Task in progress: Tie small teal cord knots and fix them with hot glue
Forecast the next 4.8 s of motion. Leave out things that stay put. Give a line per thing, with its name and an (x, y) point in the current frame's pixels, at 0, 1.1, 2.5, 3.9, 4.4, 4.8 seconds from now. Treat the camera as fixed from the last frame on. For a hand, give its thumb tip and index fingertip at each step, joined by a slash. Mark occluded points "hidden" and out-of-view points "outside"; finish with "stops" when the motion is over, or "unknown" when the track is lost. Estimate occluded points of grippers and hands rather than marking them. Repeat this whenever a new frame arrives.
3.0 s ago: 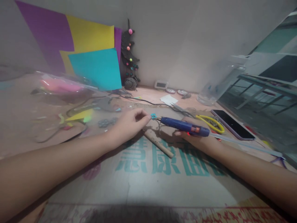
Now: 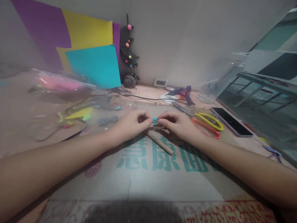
small teal cord knot: (155, 121) (155, 119) (154, 116) stops
left hand: (152, 121)/(150, 126) (153, 120)/(151, 125) (152, 118)/(150, 122) (151, 114)/(147, 120) stops
right hand: (157, 121)/(157, 122) (158, 118)/(158, 124) (158, 119)/(153, 123) (158, 123)/(162, 119) (159, 126)/(161, 125) (156, 125)/(149, 124)

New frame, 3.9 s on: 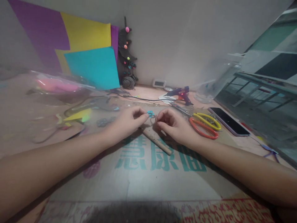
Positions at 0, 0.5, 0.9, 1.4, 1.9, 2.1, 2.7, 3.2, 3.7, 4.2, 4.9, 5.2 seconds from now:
small teal cord knot: (151, 114) (151, 114) (152, 115) (152, 116) (154, 122) (155, 122) (154, 120) stops
left hand: (149, 115)/(146, 121) (149, 115)/(147, 120) (151, 116)/(147, 121) (149, 118)/(147, 123) (153, 124)/(149, 129) (153, 124)/(149, 130) (152, 123)/(149, 127) stops
right hand: (157, 124)/(160, 120) (157, 127)/(159, 125) (154, 126)/(147, 124) (159, 118)/(156, 112) (159, 118)/(159, 119) (160, 116)/(154, 118) (155, 123)/(156, 124) (155, 121)/(155, 124) (157, 117)/(156, 125) (156, 122)/(154, 122) (155, 121)/(156, 126) (157, 118)/(155, 124)

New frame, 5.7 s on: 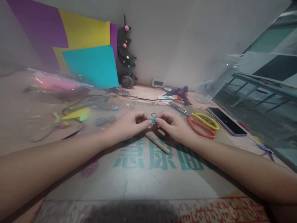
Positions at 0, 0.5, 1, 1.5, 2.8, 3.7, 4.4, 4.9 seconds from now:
small teal cord knot: (153, 120) (153, 118) (149, 111) (149, 111) (150, 112) (151, 114) stops
left hand: (153, 122)/(150, 127) (152, 119)/(150, 126) (147, 114)/(144, 121) (147, 113)/(143, 120) (147, 114)/(144, 122) (148, 117)/(146, 123) stops
right hand: (154, 120)/(155, 125) (157, 116)/(156, 125) (159, 114)/(155, 117) (157, 119)/(157, 115) (159, 123)/(155, 118) (156, 120)/(157, 118) (159, 121)/(157, 116) (159, 123)/(159, 118)

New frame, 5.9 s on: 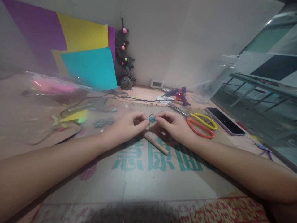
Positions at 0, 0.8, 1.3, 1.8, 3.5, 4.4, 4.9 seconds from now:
small teal cord knot: (152, 118) (152, 119) (150, 117) (149, 118) (149, 119) (148, 113) (144, 109)
scissors with red and yellow handles: (191, 119) (191, 119) (191, 119) (193, 119) (215, 103) (188, 125) (190, 121)
left hand: (149, 122)/(147, 128) (148, 116)/(147, 117) (150, 119)/(146, 125) (149, 120)/(146, 126) (149, 121)/(146, 127) (146, 115)/(143, 120) (144, 111)/(142, 116)
right hand: (155, 118)/(154, 121) (155, 116)/(157, 122) (169, 105)/(164, 108) (200, 113)/(199, 116) (203, 113)/(201, 98) (185, 137)/(179, 123) (186, 132)/(181, 118)

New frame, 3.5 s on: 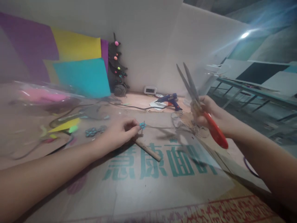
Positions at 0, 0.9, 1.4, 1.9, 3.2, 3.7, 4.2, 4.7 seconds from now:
small teal cord knot: (142, 125) (140, 120) (137, 116) (140, 120) (143, 124) stops
scissors with red and yellow handles: (200, 109) (178, 130) (180, 126) (176, 128) (171, 130) stops
left hand: (141, 127)/(139, 133) (138, 122)/(136, 127) (136, 118)/(134, 123) (138, 122)/(135, 127) (141, 128)/(139, 132) stops
right hand: (191, 118)/(189, 104) (177, 141)/(171, 128) (178, 137)/(173, 123) (174, 140)/(169, 126) (168, 140)/(167, 126) (168, 141)/(168, 127) (170, 139)/(168, 129) (168, 141)/(169, 127)

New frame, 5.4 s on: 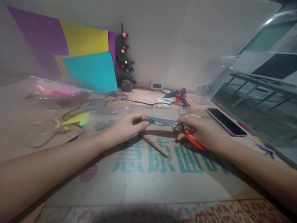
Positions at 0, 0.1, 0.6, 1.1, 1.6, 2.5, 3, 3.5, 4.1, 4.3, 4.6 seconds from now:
blue hot glue gun: (176, 94) (176, 94) (176, 94) (176, 94) (177, 94) (187, 112) (181, 121) stops
scissors with red and yellow handles: (182, 126) (185, 124) (187, 116) (180, 121) (180, 129) stops
left hand: (150, 123)/(146, 128) (150, 123)/(147, 128) (150, 123)/(147, 128) (147, 122)/(145, 127) (148, 117)/(143, 123) (146, 121)/(144, 125) stops
right hand: (178, 135)/(177, 126) (179, 133)/(178, 123) (183, 122)/(180, 108) (182, 126)/(179, 116) (184, 100)/(185, 95) (176, 115)/(173, 114) (171, 127)/(173, 128) (171, 127)/(175, 128) (173, 126)/(176, 128) stops

